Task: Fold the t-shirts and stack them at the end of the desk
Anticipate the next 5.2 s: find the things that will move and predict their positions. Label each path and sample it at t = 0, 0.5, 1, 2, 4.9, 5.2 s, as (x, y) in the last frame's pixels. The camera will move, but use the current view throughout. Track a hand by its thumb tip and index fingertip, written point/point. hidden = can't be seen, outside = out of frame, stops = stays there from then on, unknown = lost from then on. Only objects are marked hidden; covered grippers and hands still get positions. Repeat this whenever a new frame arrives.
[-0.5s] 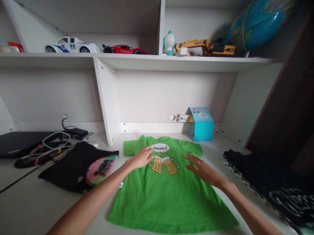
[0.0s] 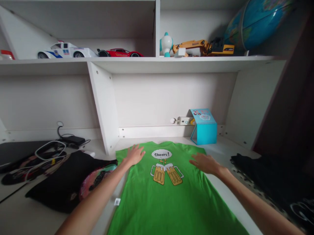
green t-shirt with beer mug print: (169, 189) (164, 175) (166, 180) (171, 189) (184, 196) (178, 195)
left hand: (145, 152)/(143, 148) (154, 149)/(150, 142) (155, 151)/(150, 144) (155, 151)/(149, 145) (164, 161)/(159, 150) (161, 156)/(159, 148)
right hand: (188, 162)/(190, 159) (169, 148)/(171, 144) (170, 151)/(171, 145) (179, 174)/(179, 159) (202, 155)/(205, 154) unknown

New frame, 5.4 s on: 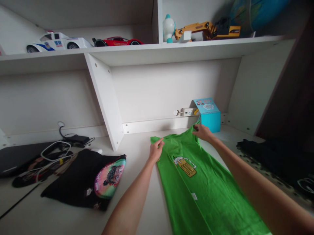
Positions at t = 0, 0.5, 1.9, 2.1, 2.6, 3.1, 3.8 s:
green t-shirt with beer mug print: (196, 181) (193, 186) (189, 186) stops
left hand: (164, 142)/(164, 139) (161, 141)/(158, 136) (161, 145)/(160, 139) stops
right hand: (190, 132)/(192, 132) (196, 164)/(190, 159) unknown

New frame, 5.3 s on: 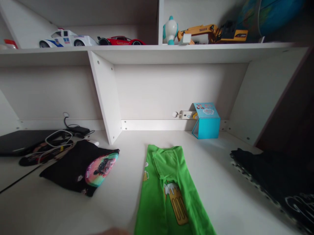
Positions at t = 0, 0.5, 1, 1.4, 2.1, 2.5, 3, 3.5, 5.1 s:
green t-shirt with beer mug print: hidden (169, 168) (169, 157) (170, 172) (180, 173) (182, 182) (178, 185) (185, 190) hidden

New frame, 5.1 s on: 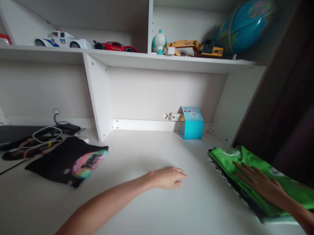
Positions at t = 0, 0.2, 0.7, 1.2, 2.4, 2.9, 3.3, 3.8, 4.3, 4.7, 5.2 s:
black t-shirt with colorful round patch: (69, 161) (69, 161) (96, 174) (130, 186) (136, 162) (135, 164) (136, 169) (132, 170) (134, 164) (132, 167) (129, 161)
left hand: (182, 184)/(190, 179) (124, 161)/(128, 157) (118, 178)/(122, 168) (103, 168)/(108, 164) (120, 166)/(124, 165) (108, 168)/(115, 160) (117, 170)/(122, 160) (125, 147)/(127, 141) (121, 143)/(121, 139) (111, 150)/(111, 150) (139, 199)/(145, 201)

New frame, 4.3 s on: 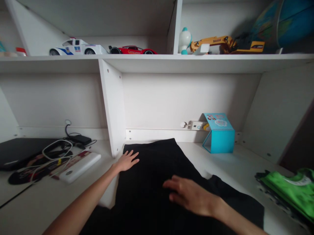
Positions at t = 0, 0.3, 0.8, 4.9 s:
black t-shirt with colorful round patch: (157, 189) (164, 201) (163, 195) (186, 202)
left hand: (139, 160)/(138, 153) (130, 172)/(129, 170) outside (155, 149)/(155, 146)
right hand: (175, 192)/(169, 186) (197, 196)/(208, 207) (155, 178)/(153, 163) unknown

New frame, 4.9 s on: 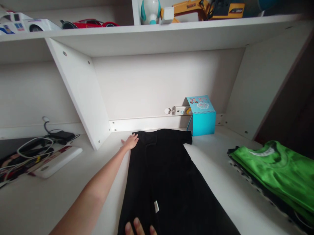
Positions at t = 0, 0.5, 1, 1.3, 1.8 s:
black t-shirt with colorful round patch: (167, 183) (169, 184) (165, 177) (166, 176) (168, 175)
left hand: (137, 138)/(139, 136) (136, 139)/(138, 134) (143, 147)/(144, 142) stops

